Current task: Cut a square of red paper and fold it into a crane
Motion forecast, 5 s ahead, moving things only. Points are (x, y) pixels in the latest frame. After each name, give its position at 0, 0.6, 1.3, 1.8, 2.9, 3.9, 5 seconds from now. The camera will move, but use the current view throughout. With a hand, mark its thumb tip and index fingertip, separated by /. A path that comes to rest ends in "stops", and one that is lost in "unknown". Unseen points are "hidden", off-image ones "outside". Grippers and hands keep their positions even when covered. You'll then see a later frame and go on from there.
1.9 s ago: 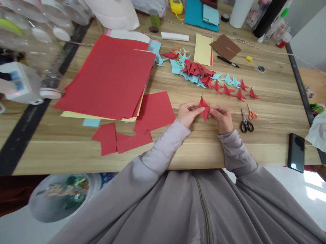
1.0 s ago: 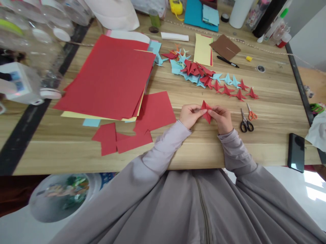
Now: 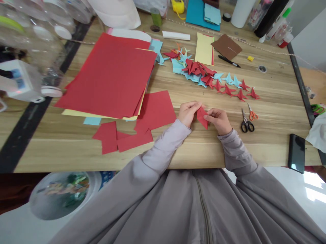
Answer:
folded red paper piece: (202, 117) (204, 115) (204, 116) (204, 115) (205, 112) (202, 107) (202, 109)
left hand: (203, 102)/(204, 108) (207, 106)/(204, 109) (206, 105)/(204, 107) (205, 103)/(203, 109) (210, 110)/(206, 109) (200, 99)/(200, 107) (207, 107)/(205, 107)

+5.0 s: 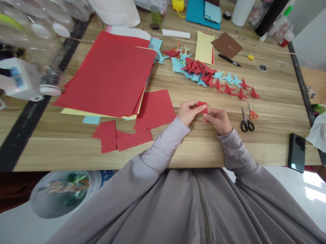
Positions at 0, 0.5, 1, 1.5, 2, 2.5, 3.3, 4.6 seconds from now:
folded red paper piece: (202, 108) (200, 107) (200, 109) (199, 110) (200, 107) (199, 109) (204, 104) (215, 112)
left hand: (207, 106)/(205, 106) (209, 108)/(205, 108) (206, 105)/(205, 108) (206, 105)/(203, 104) (208, 109)/(204, 107) (202, 99)/(202, 104) (205, 103)/(201, 107) (215, 115)/(214, 120)
right hand: (203, 115)/(203, 116) (202, 113)/(203, 117) (202, 115)/(204, 118) (201, 115)/(204, 120) (202, 114)/(204, 119) (201, 114)/(203, 120) (205, 110)/(206, 119) (211, 107)/(212, 113)

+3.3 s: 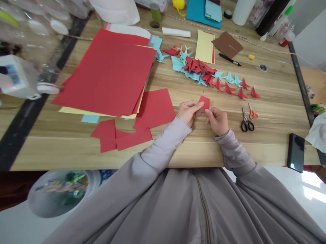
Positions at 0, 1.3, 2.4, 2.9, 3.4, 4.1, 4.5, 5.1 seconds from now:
folded red paper piece: (204, 104) (215, 112) (216, 112) (212, 107) (214, 108) (215, 109) (211, 111) (210, 113)
left hand: (205, 103)/(202, 106) (215, 115)/(214, 120) (217, 118)/(217, 118) (210, 109)/(207, 106) (209, 109)/(208, 108) (210, 110)/(209, 111) stops
right hand: (205, 110)/(206, 119) (211, 106)/(212, 113) (213, 106)/(213, 113) (210, 110)/(212, 106) (209, 110)/(211, 107) (208, 109)/(209, 108) (211, 107)/(211, 109) (211, 107)/(211, 112)

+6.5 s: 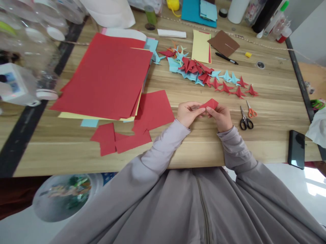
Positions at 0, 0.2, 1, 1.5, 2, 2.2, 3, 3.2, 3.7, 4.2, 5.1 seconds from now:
folded red paper piece: (210, 104) (210, 105) (213, 102) (204, 110) (204, 115) (205, 113) (209, 111) (209, 111) (207, 110) (206, 108) (206, 107)
right hand: (206, 107)/(206, 110) (206, 108)/(205, 111) (215, 101)/(217, 110) (208, 106)/(209, 115) (205, 109)/(207, 114) (208, 106)/(209, 112) (211, 105)/(210, 106) (211, 104)/(210, 106) (214, 102)/(210, 104) (208, 107)/(212, 104) (210, 106)/(212, 104)

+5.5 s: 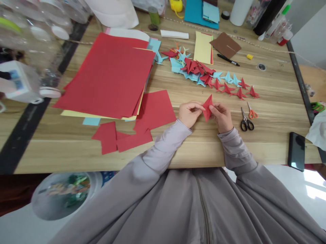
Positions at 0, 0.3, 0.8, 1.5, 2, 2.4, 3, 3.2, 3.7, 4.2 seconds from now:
folded red paper piece: (208, 108) (208, 106) (208, 105) (208, 109) (205, 114) (204, 114) (209, 108) stops
left hand: (202, 110)/(205, 111) (203, 110)/(203, 106) (207, 109)/(204, 107) (210, 111)/(206, 106) (209, 108)/(207, 111) (206, 105)/(205, 109) (209, 108)/(207, 108) (209, 110)/(206, 106) stops
right hand: (210, 106)/(212, 108) (210, 107)/(214, 106) (209, 109)/(213, 107) (207, 110)/(212, 108) (203, 113)/(209, 113) (205, 111)/(206, 111) (210, 108)/(213, 109) (210, 107)/(213, 109) (210, 107)/(213, 111) (208, 109)/(210, 114)

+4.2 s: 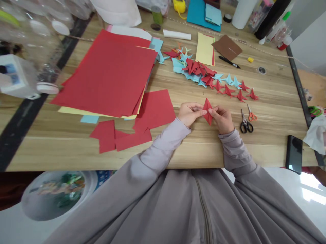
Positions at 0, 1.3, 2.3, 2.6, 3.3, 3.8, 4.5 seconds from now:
folded red paper piece: (208, 111) (205, 112) (204, 110) (203, 110) (201, 108) (201, 107) (202, 106)
left hand: (209, 112)/(205, 108) (208, 106)/(207, 106) (206, 107)/(204, 106) (210, 112)/(206, 110) (200, 101)/(198, 93) (203, 105)/(202, 99) (206, 109)/(201, 98)
right hand: (208, 110)/(211, 115) (206, 110)/(208, 112) (203, 115)/(204, 116) (201, 116)/(205, 117) (203, 115)/(203, 115) (204, 114)/(207, 112) (208, 110)/(207, 106)

